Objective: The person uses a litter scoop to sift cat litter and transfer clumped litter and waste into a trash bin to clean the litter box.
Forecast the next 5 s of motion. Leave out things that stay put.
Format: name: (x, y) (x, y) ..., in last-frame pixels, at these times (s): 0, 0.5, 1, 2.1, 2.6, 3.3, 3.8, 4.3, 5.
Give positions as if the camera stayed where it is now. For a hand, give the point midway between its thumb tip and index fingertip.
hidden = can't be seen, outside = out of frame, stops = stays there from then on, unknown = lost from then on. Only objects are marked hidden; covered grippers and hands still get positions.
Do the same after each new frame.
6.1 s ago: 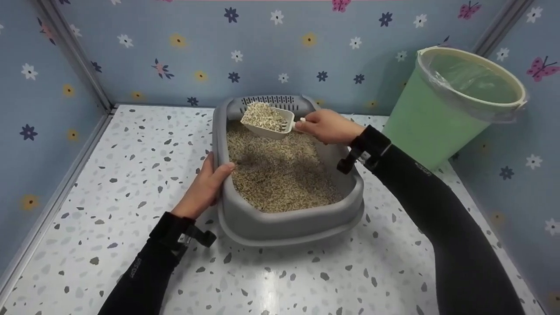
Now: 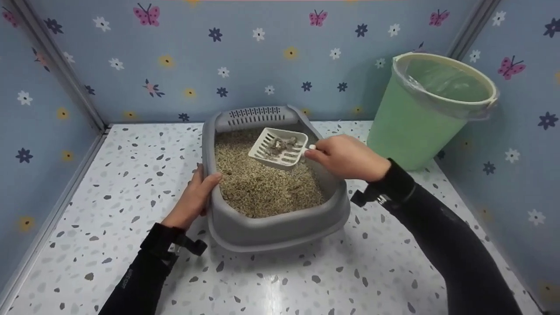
white slotted litter scoop: hidden hidden (305, 158) (344, 104) (414, 68) (443, 71) (443, 74) (440, 64) (335, 95)
clumps of litter waste: hidden hidden (300, 157) (340, 103) (412, 64) (440, 71) (436, 88) hidden hidden

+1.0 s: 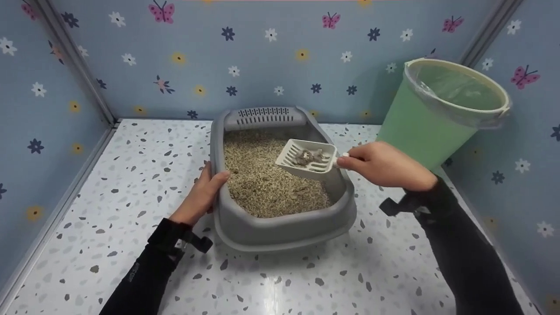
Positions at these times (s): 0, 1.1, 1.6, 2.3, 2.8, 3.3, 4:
white slotted litter scoop: (313, 159) (354, 106) (426, 73) (456, 77) (455, 80) (452, 70) (345, 97)
clumps of litter waste: (308, 157) (351, 106) (424, 69) (452, 77) (448, 94) hidden hidden
right hand: (336, 161) (375, 119) (442, 82) (465, 93) (475, 96) (475, 79) (365, 100)

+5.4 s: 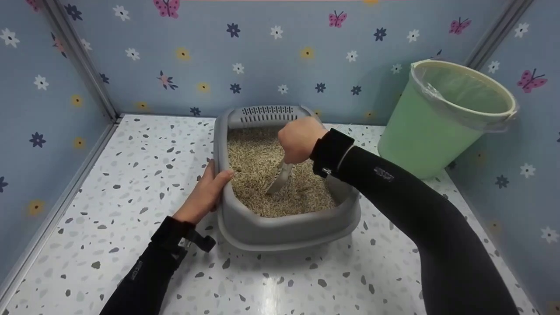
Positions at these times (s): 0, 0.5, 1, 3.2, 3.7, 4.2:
white slotted litter scoop: (280, 179) (260, 169) (251, 156) hidden (300, 132) (299, 133)
right hand: (288, 149) (270, 164) (263, 153) unknown

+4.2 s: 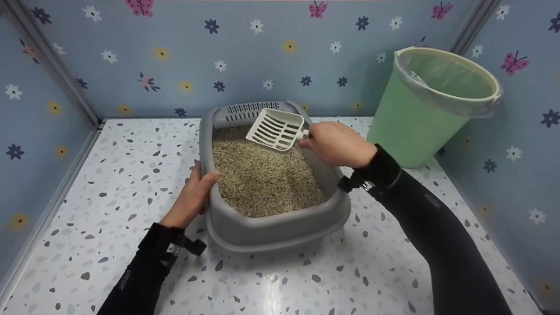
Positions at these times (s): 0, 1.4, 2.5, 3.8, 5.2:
white slotted litter scoop: (282, 130) (264, 162) (280, 172) stops
left hand: (201, 159) (204, 158) (210, 175) unknown
right hand: (302, 143) (285, 161) (308, 135) (323, 151) (338, 138)

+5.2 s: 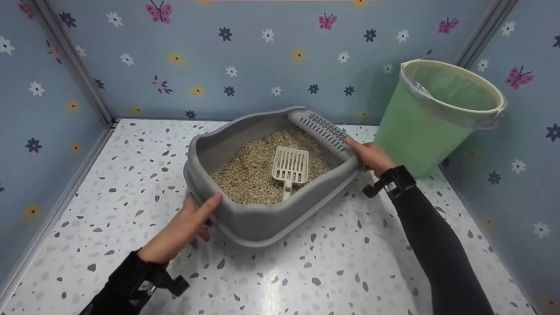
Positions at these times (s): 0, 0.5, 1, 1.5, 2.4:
gray plastic litter box: (270, 176) (271, 171) (274, 168) (275, 165) (267, 164)
left hand: (204, 185) (205, 170) (191, 166) (198, 168) (222, 180)
right hand: (343, 144) (347, 156) (347, 163) (342, 160) (339, 146)

